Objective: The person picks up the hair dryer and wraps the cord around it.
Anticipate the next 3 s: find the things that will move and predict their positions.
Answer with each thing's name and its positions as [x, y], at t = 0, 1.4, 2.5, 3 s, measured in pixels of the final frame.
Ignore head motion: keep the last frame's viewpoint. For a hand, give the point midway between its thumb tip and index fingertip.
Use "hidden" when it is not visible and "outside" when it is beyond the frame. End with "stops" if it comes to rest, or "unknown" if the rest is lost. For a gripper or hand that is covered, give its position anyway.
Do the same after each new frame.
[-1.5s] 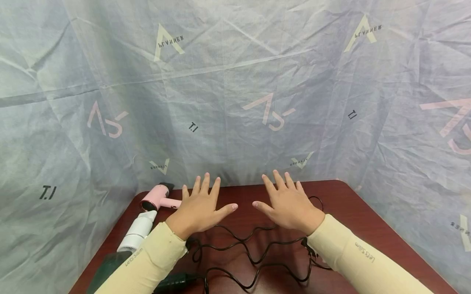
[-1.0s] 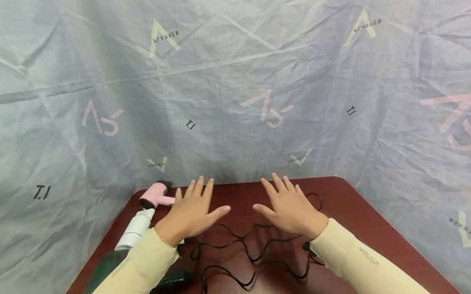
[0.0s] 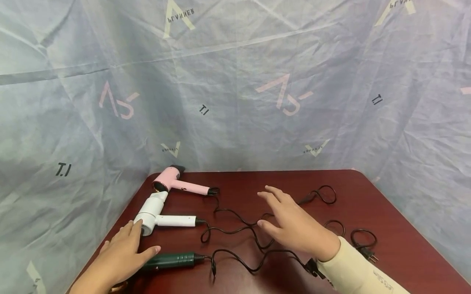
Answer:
dark green hair dryer with cord: [147, 263] [138, 269] [173, 179] [188, 153]
left hand: [151, 233] [126, 256] [151, 166] [168, 148]
right hand: [258, 208] [258, 211] [274, 188] [275, 182]

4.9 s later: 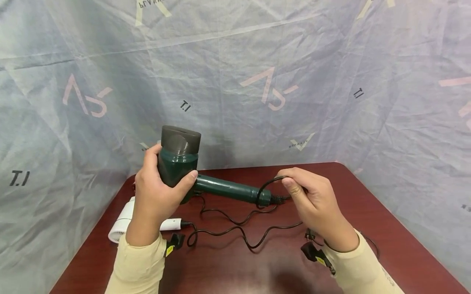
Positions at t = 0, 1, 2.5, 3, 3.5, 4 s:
dark green hair dryer with cord: hidden [189, 179] [172, 167] [174, 169] [182, 171] [193, 176]

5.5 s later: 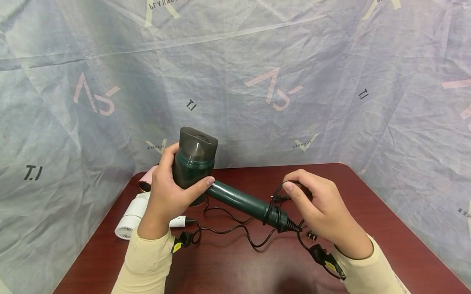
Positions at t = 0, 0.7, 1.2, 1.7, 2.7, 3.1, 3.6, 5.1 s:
dark green hair dryer with cord: [208, 183] [205, 185] [200, 177] [196, 173] [185, 166] [186, 165] [189, 164] [196, 167]
left hand: [200, 163] [196, 161] [189, 154] [184, 152] [172, 148] [172, 147] [176, 148] [183, 151]
right hand: [285, 188] [277, 193] [271, 193] [265, 198] [253, 213] [254, 219] [253, 214] [276, 205]

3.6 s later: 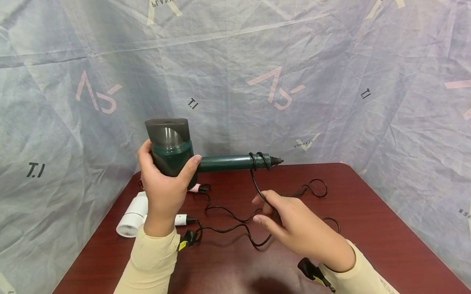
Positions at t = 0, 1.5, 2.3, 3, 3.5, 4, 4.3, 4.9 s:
dark green hair dryer with cord: [191, 163] [198, 166] [214, 181] [211, 182] [204, 174] [196, 164] [193, 163] [191, 161]
left hand: [178, 147] [186, 150] [207, 161] [205, 162] [192, 153] [182, 147] [180, 147] [176, 145]
right hand: [255, 214] [279, 205] [296, 176] [282, 178] [268, 190] [255, 202] [255, 205] [261, 218]

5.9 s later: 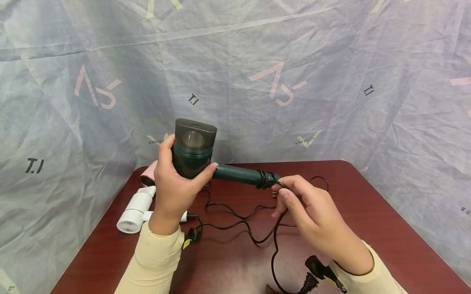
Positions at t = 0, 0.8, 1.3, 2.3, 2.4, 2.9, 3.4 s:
dark green hair dryer with cord: [209, 168] [215, 180] [214, 184] [203, 168] [200, 165] [188, 159] [187, 158]
left hand: [199, 150] [208, 160] [207, 162] [189, 146] [186, 145] [174, 141] [173, 139]
right hand: [278, 193] [281, 186] [277, 188] [262, 198] [260, 199] [255, 212] [264, 222]

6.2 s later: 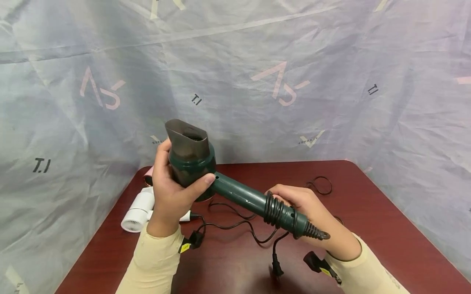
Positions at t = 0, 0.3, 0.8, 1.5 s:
dark green hair dryer with cord: [210, 178] [209, 176] [202, 166] [196, 162]
left hand: [199, 155] [197, 152] [189, 147] [182, 144]
right hand: [268, 205] [271, 207] [263, 206] [261, 218]

